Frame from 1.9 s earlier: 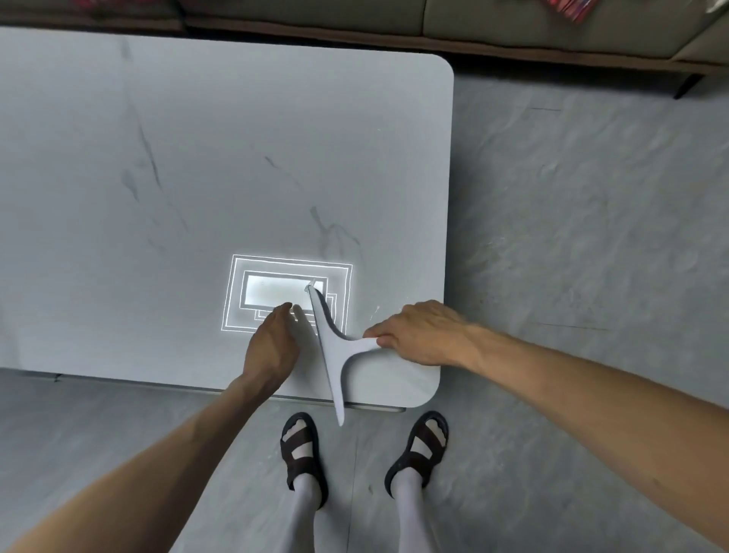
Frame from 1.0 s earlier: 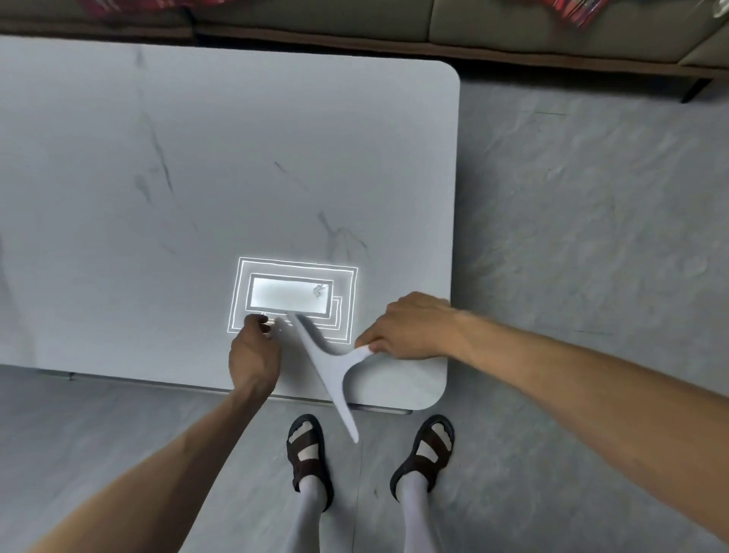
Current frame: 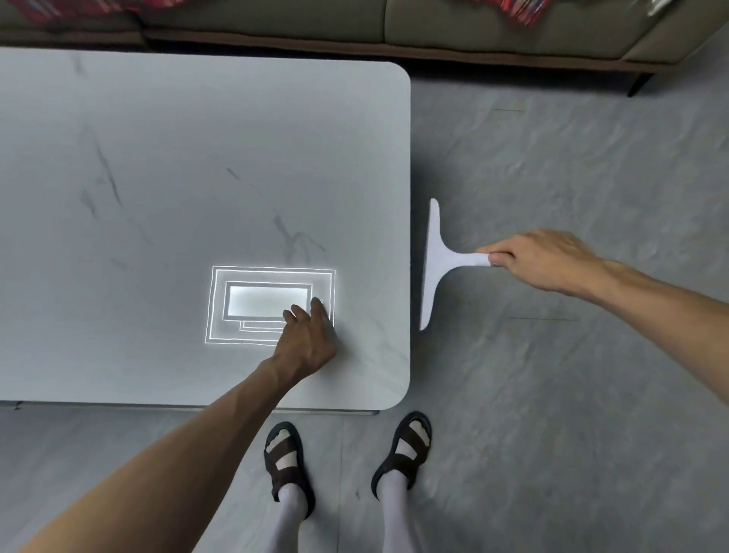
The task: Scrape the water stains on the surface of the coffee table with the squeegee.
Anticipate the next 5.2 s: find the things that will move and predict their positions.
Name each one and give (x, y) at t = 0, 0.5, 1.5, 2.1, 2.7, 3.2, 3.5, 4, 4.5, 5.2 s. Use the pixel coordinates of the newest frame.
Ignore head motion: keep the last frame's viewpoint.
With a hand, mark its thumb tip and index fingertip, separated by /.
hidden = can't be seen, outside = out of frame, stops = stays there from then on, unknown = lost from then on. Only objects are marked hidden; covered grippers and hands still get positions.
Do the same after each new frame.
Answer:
white squeegee: (442, 260) (378, 340) (313, 302) (403, 150) (411, 282) (327, 387) (370, 334) (427, 188) (273, 273) (445, 231)
left hand: (302, 338)/(306, 339) (318, 340)/(313, 310) (248, 336)/(236, 311) (308, 339)/(293, 340) (299, 313)/(283, 295) (282, 378)/(281, 364) (335, 376)/(324, 356) (360, 354)/(343, 334) (280, 420)/(255, 402) (359, 387)/(343, 361)
right hand: (488, 252)/(470, 251) (419, 312)/(400, 317) (358, 283)/(343, 283) (424, 170)/(414, 181) (454, 290)/(437, 292) (358, 359)/(354, 358) (404, 300)/(394, 305) (469, 163)/(480, 175) (307, 289)/(280, 278) (483, 217)/(461, 226)

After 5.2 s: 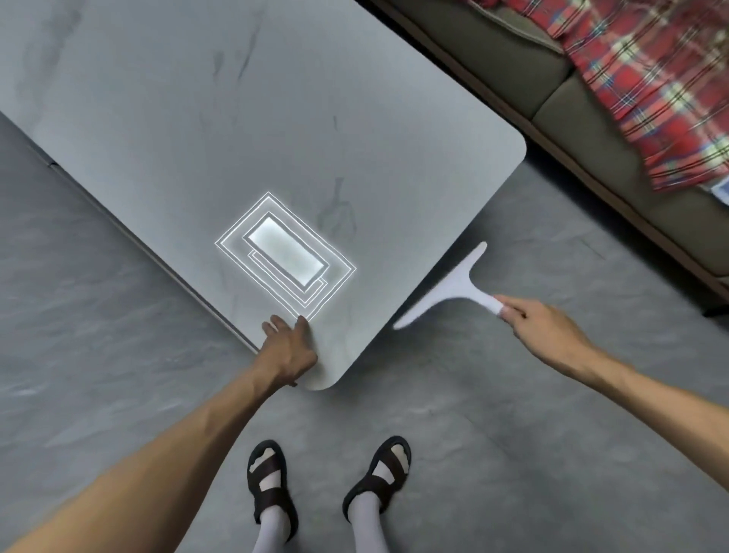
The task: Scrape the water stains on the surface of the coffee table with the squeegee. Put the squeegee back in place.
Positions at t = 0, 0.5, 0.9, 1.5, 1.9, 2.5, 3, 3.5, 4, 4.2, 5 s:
white squeegee: (458, 284) (300, 206) (360, 297) (467, 156) (454, 250) (382, 130) (384, 233) (446, 293) (304, 298) outside hidden
left hand: (297, 350)/(301, 323) (227, 335)/(223, 309) (264, 337)/(259, 311) (314, 317)/(304, 280) (310, 307)/(297, 277) (290, 302)/(241, 248) (289, 307)/(251, 258) (311, 335)/(307, 316) (128, 359)/(140, 331) outside unknown
right hand: (495, 295)/(474, 290) (316, 229)/(308, 216) (409, 299)/(397, 304) (474, 168)/(460, 171) (461, 255)/(443, 266) (377, 155)/(376, 140) (420, 265)/(407, 250) (489, 321)/(475, 314) (279, 350)/(275, 362) outside unknown

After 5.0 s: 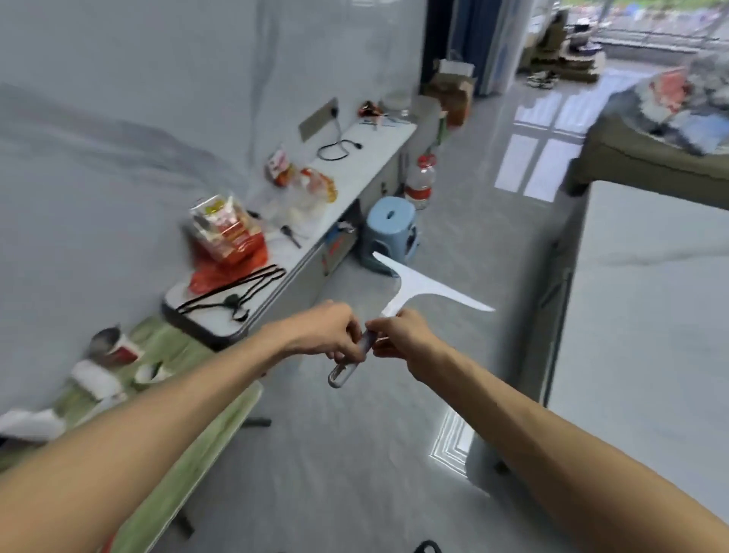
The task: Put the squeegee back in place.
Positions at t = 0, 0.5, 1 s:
white squeegee: (409, 287) (153, 411) (173, 428)
left hand: (344, 364)/(343, 360) (100, 491)/(96, 489) (136, 482)/(140, 476)
right hand: (359, 331)/(360, 331) (131, 457)/(119, 464) (136, 476)/(146, 466)

